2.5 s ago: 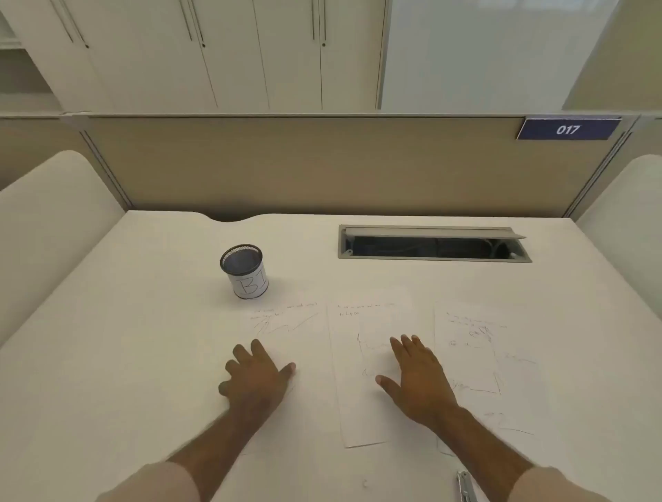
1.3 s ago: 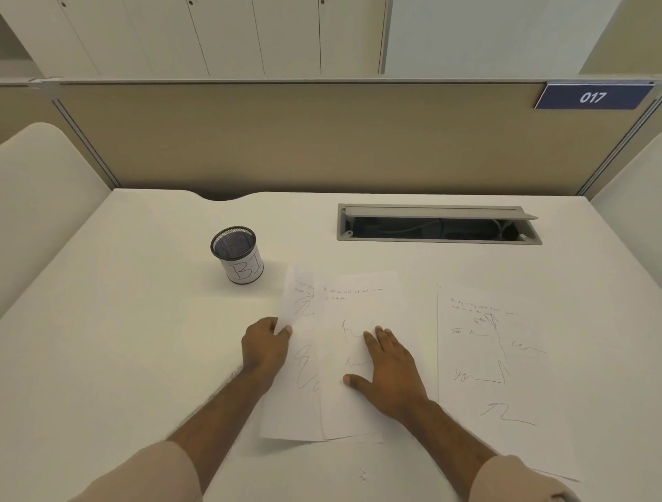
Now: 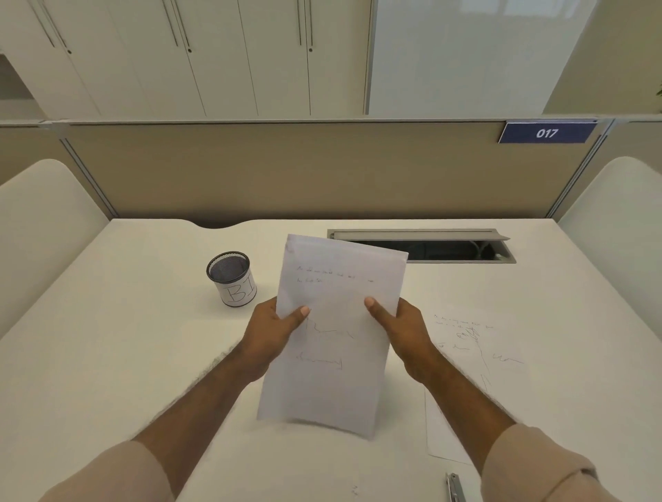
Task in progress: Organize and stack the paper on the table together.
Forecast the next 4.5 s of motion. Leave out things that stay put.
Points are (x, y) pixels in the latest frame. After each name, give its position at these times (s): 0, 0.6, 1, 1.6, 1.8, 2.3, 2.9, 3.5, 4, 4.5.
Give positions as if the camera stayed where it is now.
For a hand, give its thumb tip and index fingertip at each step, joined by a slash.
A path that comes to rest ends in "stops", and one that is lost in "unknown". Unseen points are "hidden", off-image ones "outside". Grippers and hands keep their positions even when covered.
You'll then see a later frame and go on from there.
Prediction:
white paper sheet with short notes: (331, 333) (321, 327) (322, 335) (324, 341) (312, 348) hidden hidden hidden hidden hidden
white paper sheet with writing and sketch: (482, 373) (482, 373) (457, 376) (367, 330) (351, 328) (334, 316) (350, 308) (354, 344) (360, 379) (359, 396)
left hand: (306, 306)/(306, 298) (294, 306)/(292, 299) (296, 311)/(293, 305) (313, 309)/(314, 300) (309, 291)/(324, 290) (311, 289)/(316, 285) (321, 288)/(319, 276) (326, 299)/(325, 292) (331, 319)/(330, 315) (307, 276)/(319, 282)
right hand: (371, 300)/(372, 299) (408, 357)/(430, 339) (416, 364)/(420, 348) (340, 310)/(360, 281) (317, 316)/(332, 291) (367, 291)/(396, 263) (379, 298)/(385, 278) (379, 309)/(381, 300) (381, 340)/(380, 331) (384, 343)/(384, 324)

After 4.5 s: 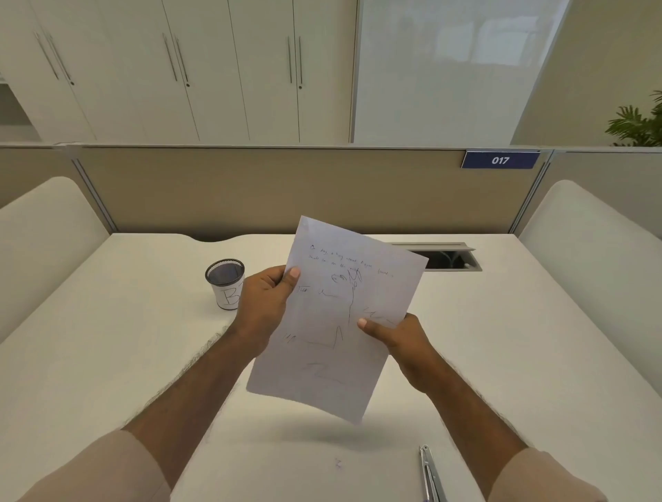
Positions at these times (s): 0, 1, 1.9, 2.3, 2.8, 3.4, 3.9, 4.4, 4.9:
white paper sheet with writing and sketch: (333, 319) (316, 360) (325, 318) (332, 327) (344, 324) (325, 342) (302, 365) (319, 348) (307, 367)
left hand: (297, 265)/(306, 269) (329, 298)/(326, 307) (279, 256)/(287, 265) (307, 291)/(302, 281) (320, 307)/(315, 297) (322, 305)/(314, 304) (326, 326)/(315, 323) (326, 294)/(318, 308) (317, 299)/(318, 307)
right hand: (360, 321)/(361, 309) (336, 277)/(334, 286) (375, 302)/(372, 291) (360, 306)/(358, 300) (365, 322)/(361, 319) (373, 299)/(389, 277) (346, 286)/(339, 293) (365, 296)/(355, 303) (435, 443)/(393, 436)

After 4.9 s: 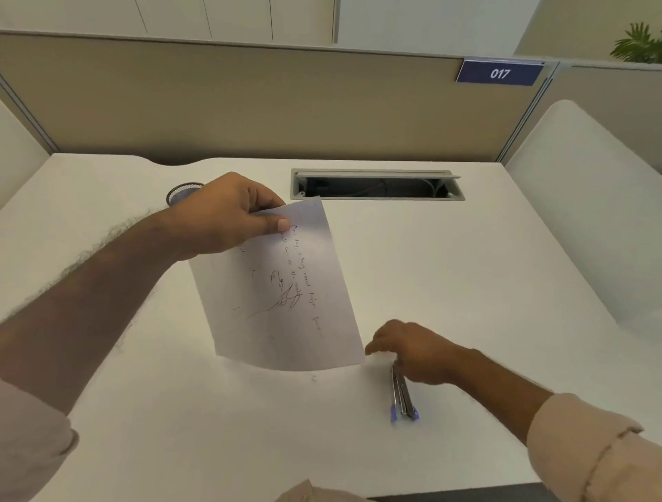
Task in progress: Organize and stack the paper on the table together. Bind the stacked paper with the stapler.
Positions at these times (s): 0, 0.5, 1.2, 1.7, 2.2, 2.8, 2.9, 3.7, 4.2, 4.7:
white paper sheet with writing and sketch: (277, 290) (280, 286) (250, 294) (197, 296) (221, 281) (228, 274) (231, 275) (225, 276) (227, 289) (243, 294)
silver and blue stapler: (401, 393) (383, 391) (363, 156) (310, 99) (297, 82) (298, 72) (297, 67) (304, 83) (357, 212) (367, 307)
left hand: (288, 219)/(289, 228) (278, 215)/(278, 232) (266, 184)/(264, 211) (246, 160)/(245, 188) (259, 151)/(256, 179) (277, 147)/(277, 174) (278, 147)/(278, 174) (280, 151)/(280, 176) (271, 171)/(271, 194) (271, 199)/(269, 216)
right hand: (406, 358)/(367, 354) (389, 392)/(377, 382) (364, 150)/(338, 172) (331, 148)/(311, 154) (314, 172)/(294, 159) (308, 167)/(297, 166) (311, 165)/(300, 168) (311, 168)/(296, 170) (343, 236)/(349, 228) (356, 310)/(359, 302)

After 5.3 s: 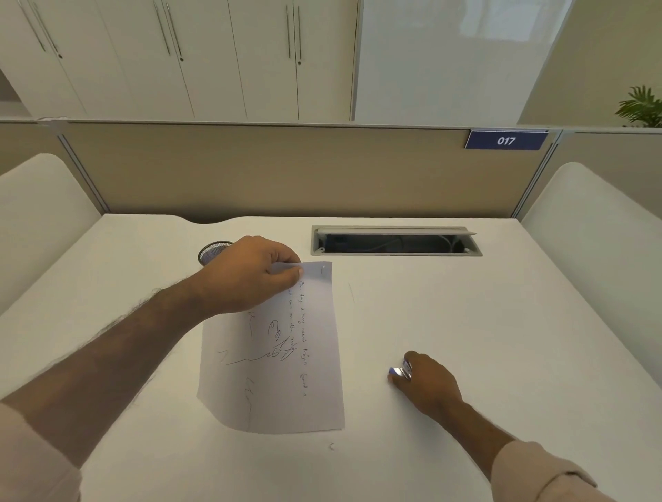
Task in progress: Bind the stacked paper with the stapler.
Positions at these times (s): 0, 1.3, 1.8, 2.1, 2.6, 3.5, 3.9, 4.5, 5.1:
white paper sheet with writing and sketch: (272, 350) (314, 298) (337, 290) (332, 305) (337, 318) (333, 339) (322, 332) (325, 285) (309, 283)
silver and blue stapler: (400, 372) (413, 386) stops
left hand: (300, 266)/(298, 281) (327, 220)/(336, 206) (332, 199)/(325, 172) (331, 206)/(336, 219) (335, 230)/(337, 239) (346, 215)/(342, 237) (317, 209)/(311, 225) (304, 225)/(319, 223) (267, 199)/(292, 198)
right hand: (391, 369)/(406, 370) (326, 218)/(329, 202) (353, 214)/(334, 223) (347, 224)/(333, 232) (349, 217)/(335, 229) (349, 224)/(335, 229) (335, 246)/(332, 249) (301, 254)/(300, 236) (355, 241)/(383, 210)

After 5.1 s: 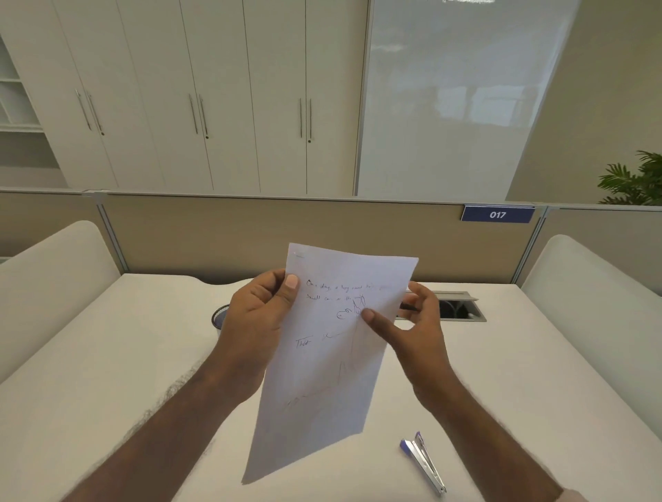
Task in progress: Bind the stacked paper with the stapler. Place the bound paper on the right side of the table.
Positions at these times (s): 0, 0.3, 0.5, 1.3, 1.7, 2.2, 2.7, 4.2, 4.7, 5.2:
white paper sheet with writing and sketch: (326, 352) (332, 342) (344, 337) (439, 327) (504, 352) (532, 362) (541, 364) (546, 358) stops
left hand: (293, 276)/(314, 276) (282, 256)/(299, 256) (308, 282)/(311, 270) (405, 332)/(415, 326) (469, 363)/(486, 355) (510, 367)/(514, 358) (514, 368)/(522, 366) (319, 427)/(292, 386) (286, 489)/(269, 440) (284, 486)/(269, 439)
right hand: (368, 313)/(391, 284) (368, 335)/(364, 318) (378, 330)/(376, 314) (488, 352)/(488, 345) (551, 368)/(550, 360) (587, 375)/(586, 367) (585, 379)/(583, 370) (387, 421)/(398, 386) outside/(356, 473) outside/(366, 463)

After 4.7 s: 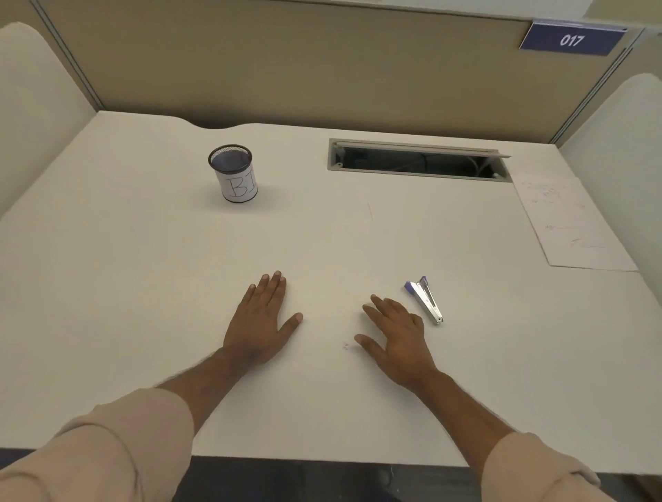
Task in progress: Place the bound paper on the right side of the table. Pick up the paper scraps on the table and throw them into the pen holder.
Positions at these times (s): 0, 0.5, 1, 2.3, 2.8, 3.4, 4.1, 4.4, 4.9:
right hand: (358, 336)/(363, 304) (343, 335)/(373, 298) (361, 321)/(374, 306) (367, 344)/(350, 334) (351, 341)/(346, 339) (361, 340)/(348, 339) (368, 339)/(358, 337) (357, 343)/(347, 336) (346, 341)/(344, 345)

